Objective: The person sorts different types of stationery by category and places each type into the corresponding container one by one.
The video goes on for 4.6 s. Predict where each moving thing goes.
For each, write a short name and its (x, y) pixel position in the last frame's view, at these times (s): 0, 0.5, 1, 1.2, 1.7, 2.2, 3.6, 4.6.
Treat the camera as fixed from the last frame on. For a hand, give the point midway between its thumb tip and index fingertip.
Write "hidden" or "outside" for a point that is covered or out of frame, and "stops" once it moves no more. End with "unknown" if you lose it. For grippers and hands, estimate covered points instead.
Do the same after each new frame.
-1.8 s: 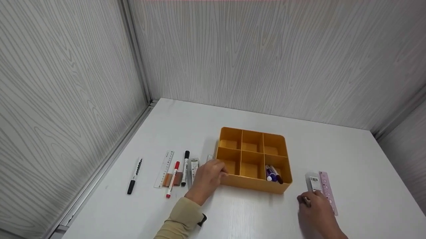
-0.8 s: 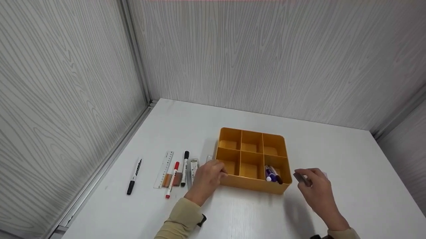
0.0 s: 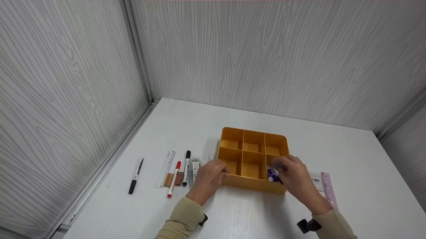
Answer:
gray eraser: (278, 166) (260, 164) (248, 168) (247, 169) (245, 169) (244, 172) stops
right hand: (272, 164) (255, 162) (244, 165) (242, 167) (243, 165) (241, 167) (251, 157) (307, 163)

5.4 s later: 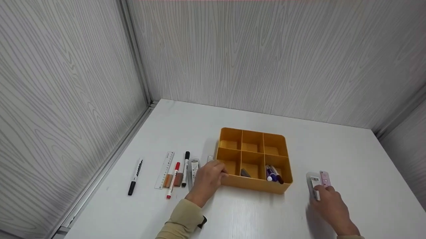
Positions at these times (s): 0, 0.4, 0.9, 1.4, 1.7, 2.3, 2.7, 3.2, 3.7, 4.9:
clear plastic case with label: (316, 188) (315, 186) (315, 186) (315, 185) (316, 183) (309, 172) (295, 164) (272, 163) (251, 164) hidden
right hand: (311, 191) (311, 193) (311, 193) (314, 190) (315, 187) (310, 174) (296, 167) (274, 166) (253, 167) (225, 165)

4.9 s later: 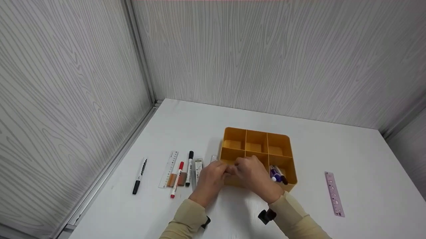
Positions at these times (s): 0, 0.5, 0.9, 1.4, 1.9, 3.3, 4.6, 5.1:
right hand: (229, 165) (228, 164) (229, 169) (229, 171) (227, 171) (280, 166) (329, 200) (334, 196)

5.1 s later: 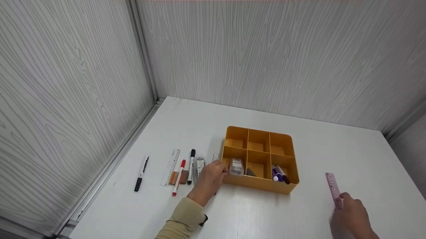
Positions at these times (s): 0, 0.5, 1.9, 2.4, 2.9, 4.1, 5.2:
pink ruler: (334, 191) (329, 188) (300, 155) (289, 153) (283, 152) stops
right hand: (336, 197) (335, 197) (304, 163) (291, 158) (285, 153) (282, 153) (289, 179)

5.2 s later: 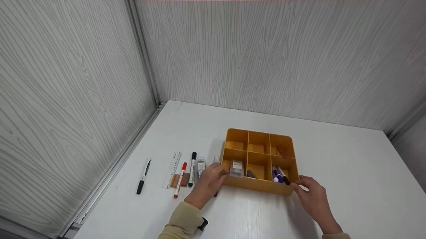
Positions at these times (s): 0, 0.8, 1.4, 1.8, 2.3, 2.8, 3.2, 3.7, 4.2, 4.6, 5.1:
white marker with blue cap: hidden (218, 179) (218, 176) (217, 170) (220, 153) (259, 159) (275, 167) (280, 168) (284, 172) (287, 173) (284, 175)
left hand: (225, 170) (215, 182) (215, 184) (214, 182) (212, 164) (241, 163) (258, 164) (271, 166) (279, 176) (280, 175) (269, 170)

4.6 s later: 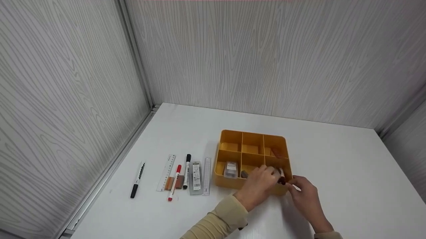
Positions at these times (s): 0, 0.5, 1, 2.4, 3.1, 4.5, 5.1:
clear plastic case with label: (196, 178) (196, 178) (196, 178) (195, 170) (199, 170) (207, 156) (229, 165)
left hand: (273, 175) (262, 170) (228, 158) (196, 175) (200, 176) (204, 157) (224, 164)

